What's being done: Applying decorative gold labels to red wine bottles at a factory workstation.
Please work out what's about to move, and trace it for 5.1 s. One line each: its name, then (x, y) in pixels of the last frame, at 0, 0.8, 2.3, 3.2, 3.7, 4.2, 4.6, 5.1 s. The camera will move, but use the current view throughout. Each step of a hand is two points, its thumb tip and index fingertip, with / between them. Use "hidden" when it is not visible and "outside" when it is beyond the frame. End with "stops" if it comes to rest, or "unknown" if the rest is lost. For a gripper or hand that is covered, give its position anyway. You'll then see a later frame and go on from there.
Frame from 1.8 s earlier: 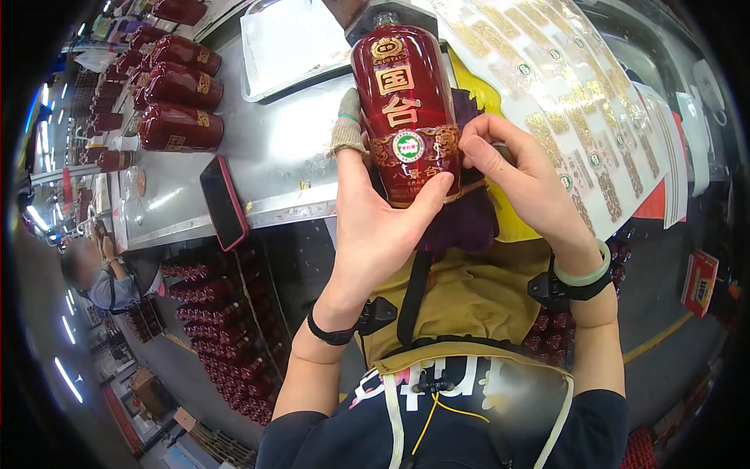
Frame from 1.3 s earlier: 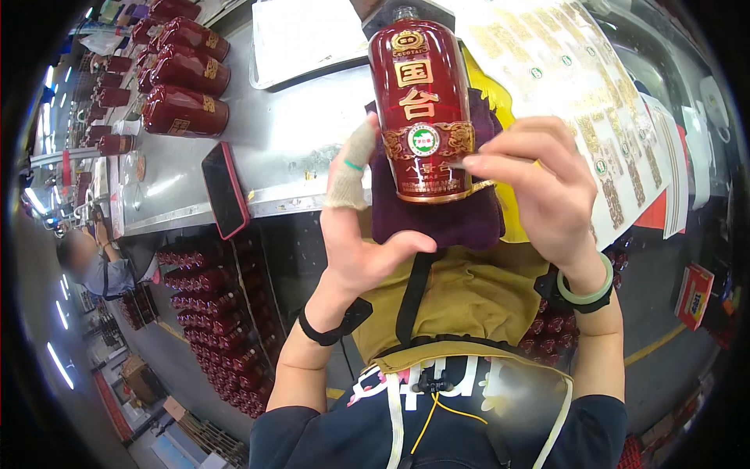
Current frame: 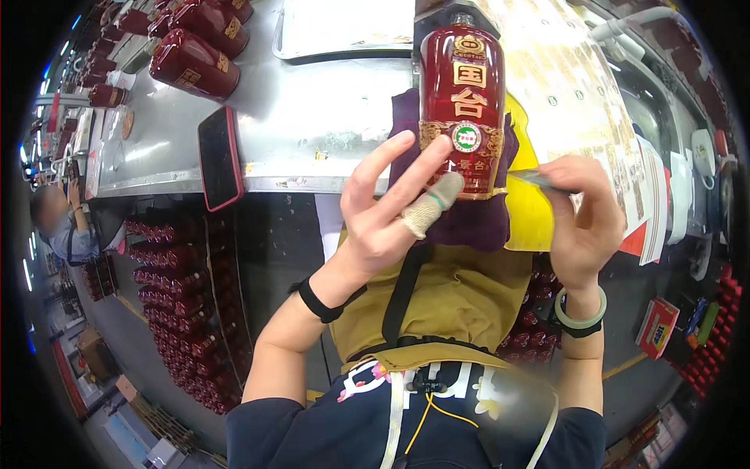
dark flat scraper: (537, 178) (523, 163) (529, 205) (557, 213) (558, 223) (563, 216) (558, 213) (546, 211)
thin gold strip: (480, 196) (465, 195) (472, 196) (475, 198) (475, 202) (479, 198) (482, 197) (470, 197)
left hand: (438, 188)/(446, 175) (447, 165)/(428, 95) (432, 193)/(429, 175) (426, 195)/(426, 177) (429, 192)/(429, 177) (426, 195)/(426, 175) (433, 192)/(433, 181) (431, 186)/(433, 177)
right hand: (540, 188)/(543, 178) (468, 181)/(507, 153) (504, 204)/(513, 193) (514, 204)/(527, 207) (508, 215)/(521, 213) (518, 206)/(532, 207) (515, 203)/(528, 204) (502, 201)/(515, 202)

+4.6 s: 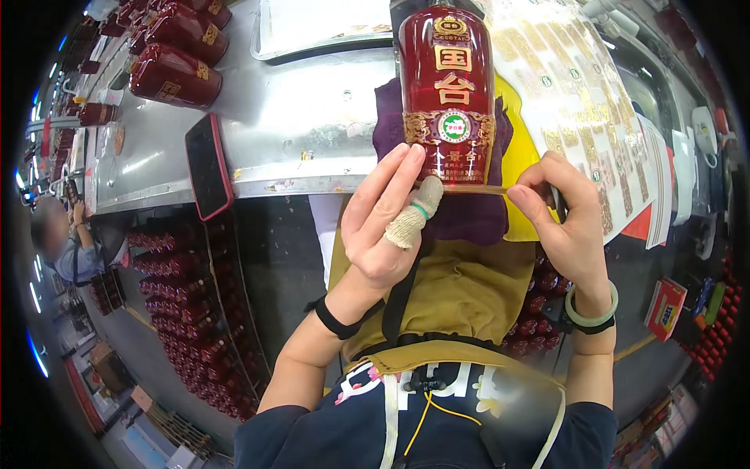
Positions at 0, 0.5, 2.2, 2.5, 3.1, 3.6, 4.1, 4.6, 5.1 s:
dark flat scraper: (558, 202) (544, 200) (537, 203) (533, 196) (533, 197) (531, 194) (529, 195) (519, 182) (508, 185)
thin gold strip: (475, 189) (462, 189) (459, 191) (467, 189) (463, 189) (455, 188) (473, 188) (452, 188) (444, 189)
left hand: (423, 186)/(421, 175) (420, 180)/(420, 171) (422, 184)/(422, 175) (428, 189)/(428, 166) (422, 184)/(428, 175) (424, 180)/(425, 175) (438, 189)/(446, 178) (417, 182)/(414, 157) (416, 185)/(410, 165)
right hand: (510, 193)/(525, 193) (496, 192)/(511, 191) (489, 195)/(501, 192) (489, 187)/(500, 187) (486, 188)/(498, 187) (485, 186)/(498, 183) (485, 186)/(499, 183) (476, 179)/(490, 181) (467, 177)/(485, 180)

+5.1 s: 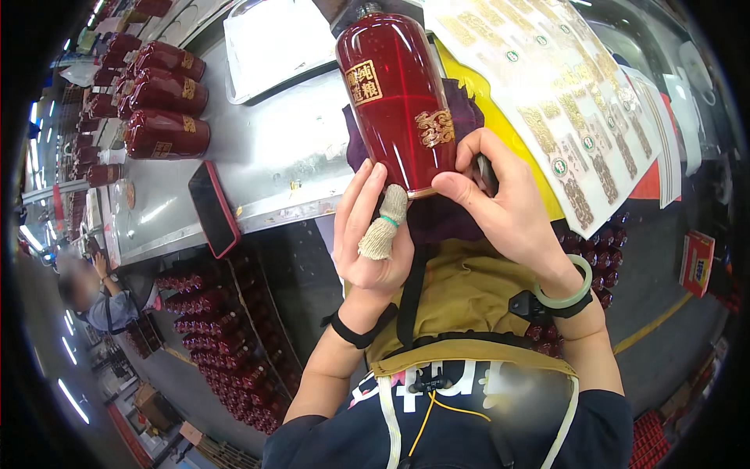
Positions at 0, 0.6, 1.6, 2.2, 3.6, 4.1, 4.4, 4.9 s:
dark flat scraper: (485, 175) (495, 184) (457, 206) (457, 207) (487, 143) stops
thin gold strip: (421, 192) (420, 190) (406, 188) hidden (423, 191) stops
left hand: (396, 194)/(382, 176) (442, 194)/(384, 165) (388, 192)/(369, 146) (409, 177)/(426, 135) (417, 184)/(374, 128) (417, 189)/(377, 138) (417, 186)/(378, 137) (416, 188)/(383, 142)
right hand: (439, 177)/(462, 175) (504, 156)/(494, 139) (462, 172)/(467, 166) (458, 170)/(463, 164) (488, 103)/(475, 101) (442, 149)/(452, 134) (441, 153)/(454, 140) (444, 145)/(454, 142)

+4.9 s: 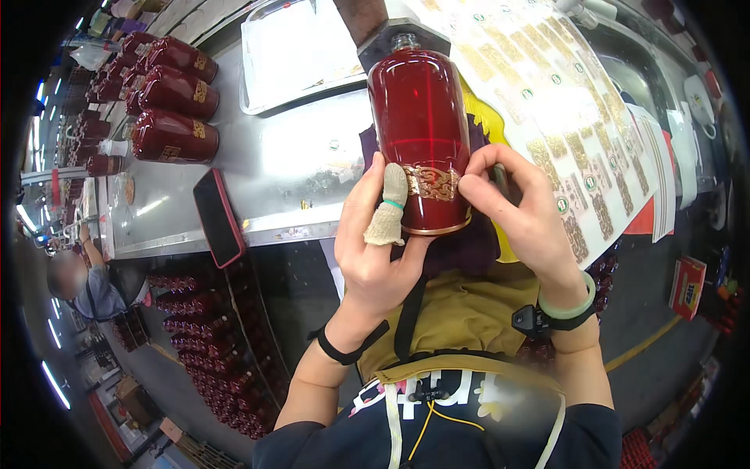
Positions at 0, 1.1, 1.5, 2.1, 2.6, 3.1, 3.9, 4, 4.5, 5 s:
dark flat scraper: (502, 182) hidden hidden hidden (497, 177) (495, 177) (455, 190) (479, 181) (429, 115) (453, 114)
left hand: (426, 219)/(400, 175) (396, 184)/(382, 145) (377, 212)/(355, 169) (424, 235)/(424, 181) (470, 249)/(407, 178) (468, 242)/(416, 176) (421, 217)/(401, 169) (426, 218)/(404, 171) (435, 219)/(396, 178) (436, 220)/(417, 169)
right hand: (459, 184)/(467, 180) (651, 94)/(641, 85) (575, 93)/(537, 52) (474, 179)/(467, 154) (447, 178)/(468, 150) (453, 174)/(466, 151) (458, 169)/(455, 147) (484, 156)/(479, 135) (459, 160)/(443, 140) (501, 136)/(486, 113)

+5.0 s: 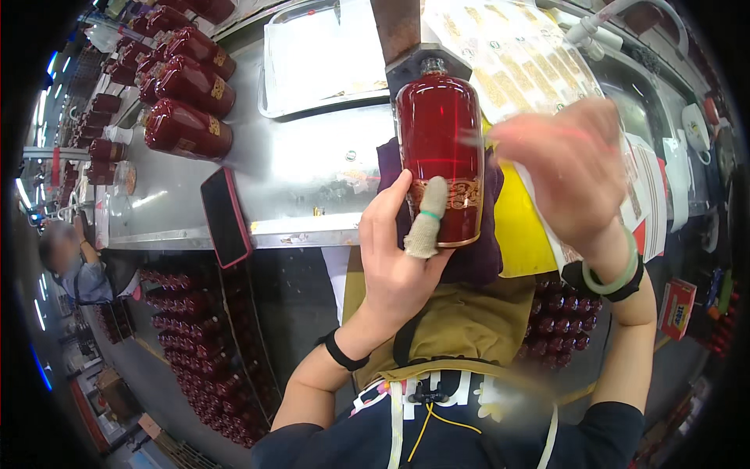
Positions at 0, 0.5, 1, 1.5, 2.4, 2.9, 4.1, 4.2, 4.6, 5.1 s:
red bottle with gold lettering: (441, 158) (440, 157) (440, 157) (441, 157) (442, 153) (440, 154) (462, 201) (484, 219) (625, 363) (579, 393)
dark flat scraper: (478, 140) (560, 125) (531, 154) (512, 135) (443, 168) (573, 152) (519, 74) (545, 81) (666, 354) (581, 406)
thin gold strip: (455, 244) (453, 243) (468, 242) (461, 242) (447, 241) (466, 240) (456, 303) (470, 325) hidden hidden
left hand: (446, 234)/(435, 186) (448, 230)/(427, 180) (444, 224)/(460, 180) (446, 229)/(440, 187) (435, 231)/(396, 175) (454, 221)/(475, 183) (477, 161)/(459, 150) (509, 191)/(487, 164) (575, 384)/(638, 262) (470, 186)/(487, 133)
right hand: (517, 163)/(508, 142) (556, 123)/(572, 105) (529, 158)/(542, 138) (511, 145)/(522, 128) (473, 188)/(456, 183) (564, 150)/(591, 136) (483, 70)/(480, 66) (508, 84)/(504, 76) (647, 376)/(650, 342) (583, 400)/(584, 401)

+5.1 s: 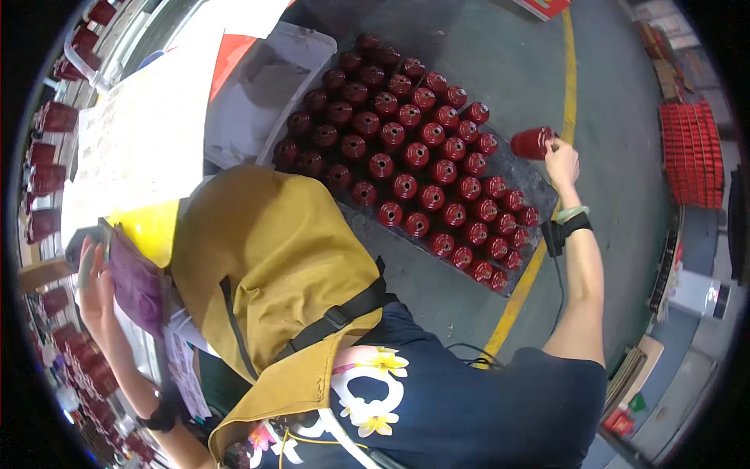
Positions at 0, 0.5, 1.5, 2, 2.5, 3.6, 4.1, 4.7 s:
red bottle with gold lettering: (533, 143) (499, 161) (494, 188) (492, 186) hidden hidden hidden hidden
red bottle with gold lettering: hidden hidden hidden hidden hidden (103, 367) (104, 272) (109, 273)
left hand: (103, 275)/(89, 249) (118, 385)/(110, 380) (111, 373)/(108, 370) (117, 376)/(114, 373) (137, 392)/(127, 387) (103, 367)/(101, 362) (99, 277)/(115, 261) (138, 282)/(109, 289)
right hand: (545, 141)/(549, 140) (509, 160)/(511, 160) (493, 187)/(503, 184) (496, 187)/(505, 184) (478, 111)/(483, 100) (126, 252)/(105, 242) (139, 297)/(96, 236) (205, 17)/(214, 6)

